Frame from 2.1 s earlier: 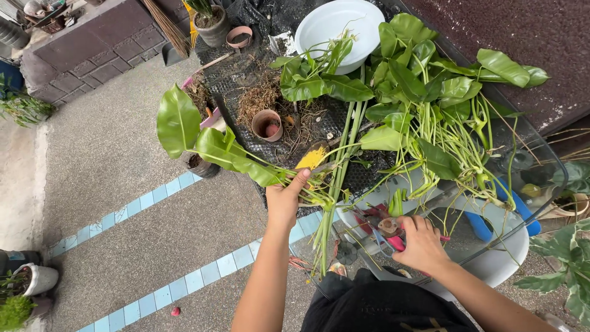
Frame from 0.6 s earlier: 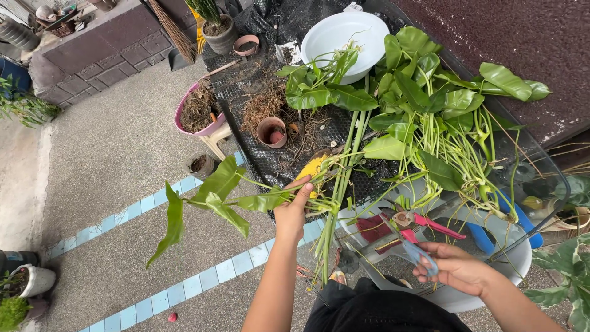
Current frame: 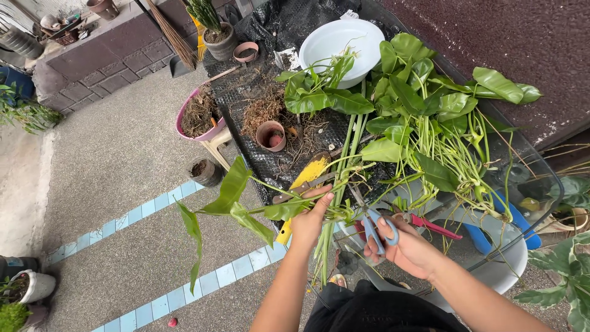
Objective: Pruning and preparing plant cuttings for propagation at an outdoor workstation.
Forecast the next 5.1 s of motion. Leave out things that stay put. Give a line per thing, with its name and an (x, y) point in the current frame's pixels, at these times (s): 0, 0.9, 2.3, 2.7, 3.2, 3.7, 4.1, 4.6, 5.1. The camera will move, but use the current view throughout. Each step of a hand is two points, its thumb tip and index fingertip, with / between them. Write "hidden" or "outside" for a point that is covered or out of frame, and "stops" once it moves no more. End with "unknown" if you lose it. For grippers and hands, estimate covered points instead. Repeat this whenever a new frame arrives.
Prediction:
blue-handled scissors: (372, 219) (372, 221) (368, 213) (369, 212) (390, 214) (379, 207) (387, 211) (381, 222) (375, 224)
leafy cutting with several stalks: (272, 209) (275, 203) (288, 197) (291, 196) (272, 186) (282, 214) (280, 210) (280, 182) (285, 184)
left hand: (330, 196)/(329, 189) (329, 195)/(328, 190) (313, 191)/(319, 190) (315, 191)/(319, 192) (316, 190)/(316, 189) (343, 206)/(341, 199) (336, 201)/(333, 196) (312, 178)/(312, 178) (316, 176)/(317, 176)
right hand: (383, 220)/(363, 227) (380, 222)/(363, 227) (378, 213)/(363, 225) (377, 215)/(365, 224) (385, 223)/(387, 212) (373, 221)/(380, 204) (381, 218)/(381, 209) (391, 240)/(394, 225) (375, 221)/(376, 215)

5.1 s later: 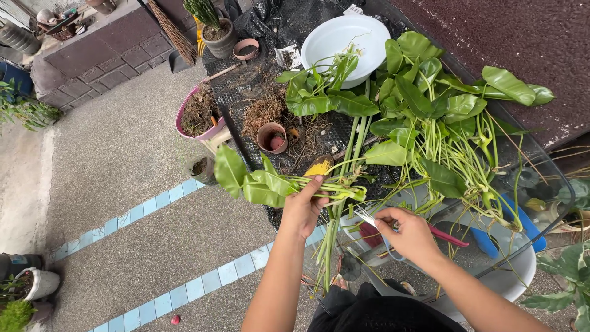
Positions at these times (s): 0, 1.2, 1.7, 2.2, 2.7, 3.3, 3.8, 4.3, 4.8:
blue-handled scissors: (378, 227) hidden (390, 243) stops
leafy cutting with several stalks: (286, 187) (343, 55) (319, 80) stops
long-stalked cutting with thick base: (441, 178) (441, 178) (439, 164) (449, 130) (448, 159) (416, 175) (380, 169) (349, 170) (352, 163)
left hand: (318, 179)/(319, 179) (361, 62)/(345, 61) (380, 163)/(384, 155) (371, 199)/(375, 191) (384, 220)/(382, 205) (378, 219)/(377, 208) (387, 200)/(381, 188) (365, 198)/(365, 173) (359, 194)/(356, 186)
right hand: (378, 224)/(379, 217) (419, 242)/(420, 234) (425, 155)/(438, 150) (442, 128)/(448, 127) (463, 155)/(470, 146) (411, 188)/(410, 184) (393, 179)/(383, 167) (397, 178)/(386, 166) (370, 196)/(370, 178)

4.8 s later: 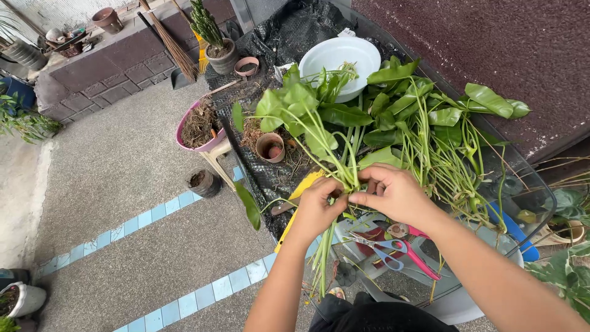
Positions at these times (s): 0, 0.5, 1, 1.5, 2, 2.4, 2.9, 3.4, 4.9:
long-stalked cutting with thick base: (338, 166) (355, 167) (380, 165) (378, 169) (408, 161) (395, 168) (378, 175) (383, 176) (414, 178)
small two-leaf cutting: hidden hidden hidden hidden hidden hidden hidden (349, 179) (329, 185)
left hand: (346, 198)/(343, 191) (356, 192)/(358, 187) (287, 206)/(289, 197) (283, 222)/(284, 215) (328, 230)/(336, 217) (362, 201)/(365, 192) (376, 201)/(374, 192) (369, 207)/(365, 202) (336, 198)/(331, 190)
right hand: (356, 200)/(356, 184) (371, 183)/(365, 177) (392, 183)/(388, 174) (395, 193)/(390, 183) (418, 187)/(416, 171) (403, 197)/(401, 183) (386, 201)/(382, 190) (383, 205)/(379, 191) (424, 204)/(431, 189)

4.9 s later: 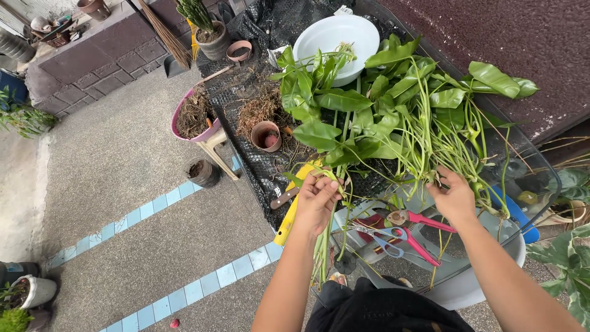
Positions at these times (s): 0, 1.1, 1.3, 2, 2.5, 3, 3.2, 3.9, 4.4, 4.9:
blue-handled scissors: (382, 237) (382, 237) (382, 237) (382, 237) (382, 237) (382, 237) (382, 237) (382, 237) (382, 237) (396, 253)
long-stalked cutting with thick base: (415, 161) (401, 160) stops
small two-leaf cutting: (327, 171) (333, 170) (332, 167) (334, 160) (337, 162) (342, 159) (341, 159) (329, 151) (327, 158) (322, 165)
left hand: (334, 184)/(329, 176) (350, 193)/(338, 160) (357, 195)/(341, 160) (364, 193)/(360, 170) (362, 192)/(359, 169) (365, 199)/(351, 155) (360, 195)/(344, 144) (348, 184)/(334, 137) (351, 183)/(324, 147) (344, 185)/(319, 156)
right hand: (425, 186)/(433, 170) (401, 259)/(394, 234) (398, 259)/(391, 237) (392, 264)/(384, 244) (390, 263)/(383, 240) (394, 266)/(385, 237) (392, 264)/(385, 236) (364, 230)/(361, 219) (396, 265)/(388, 243) (403, 269)/(395, 253)

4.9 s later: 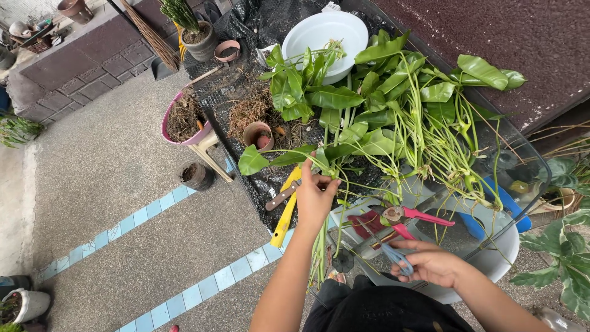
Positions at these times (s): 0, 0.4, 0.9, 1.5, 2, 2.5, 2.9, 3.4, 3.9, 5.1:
blue-handled scissors: (392, 253) (380, 235) (375, 233) (373, 230) (379, 232) (372, 229) stops
long-stalked cutting with thick base: (391, 155) (391, 155) (391, 155) (391, 155) (391, 155) (391, 155) (331, 185) (324, 177) (330, 170) (401, 144)
small two-leaf cutting: (315, 162) (319, 163) (320, 165) (319, 166) (280, 163) (299, 170) (312, 183) (321, 202) (322, 184) (325, 174)
left hand: (339, 182)/(313, 153) (344, 185)/(319, 158) (347, 189)/(323, 159) (348, 192)/(324, 160) (283, 212)/(294, 150) (291, 222)/(313, 165) (302, 230)/(326, 179) (317, 248)/(330, 213) (342, 222)/(338, 190) (342, 200)/(338, 195)
right hand: (400, 263)/(392, 247) (394, 237)/(381, 240) (389, 231)/(376, 238) (378, 232)/(370, 231) (384, 244)/(384, 233) (372, 214)/(373, 213) (337, 166)/(331, 148) (335, 159)/(331, 158) (337, 156)/(335, 152) (417, 127)/(417, 126)

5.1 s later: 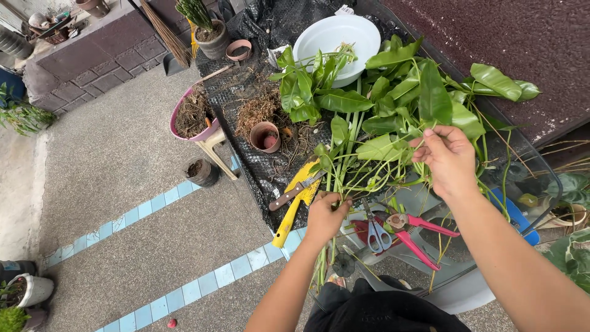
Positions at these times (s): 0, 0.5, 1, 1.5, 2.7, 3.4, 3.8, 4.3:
long-stalked cutting with thick base: (410, 148) (417, 158) (375, 141) (375, 141) (391, 165) (407, 152) (446, 171) (471, 161)
small two-leaf cutting: (332, 175) (328, 163) (339, 153) (345, 108) (318, 68) hidden hidden hidden
left hand: (348, 201)/(344, 197) (304, 195)/(305, 188) (318, 186)/(330, 181) (295, 155)/(285, 126) (341, 217)/(336, 199) (363, 197)/(367, 190) (384, 186)/(383, 176) (360, 176)/(358, 177)
right hand: (427, 133)/(427, 132) (439, 142)/(440, 139) (366, 220)/(358, 157) (365, 117)/(354, 121) (387, 196)/(391, 202) (405, 156)/(403, 161) (424, 154)/(415, 153) (443, 147)/(434, 143)

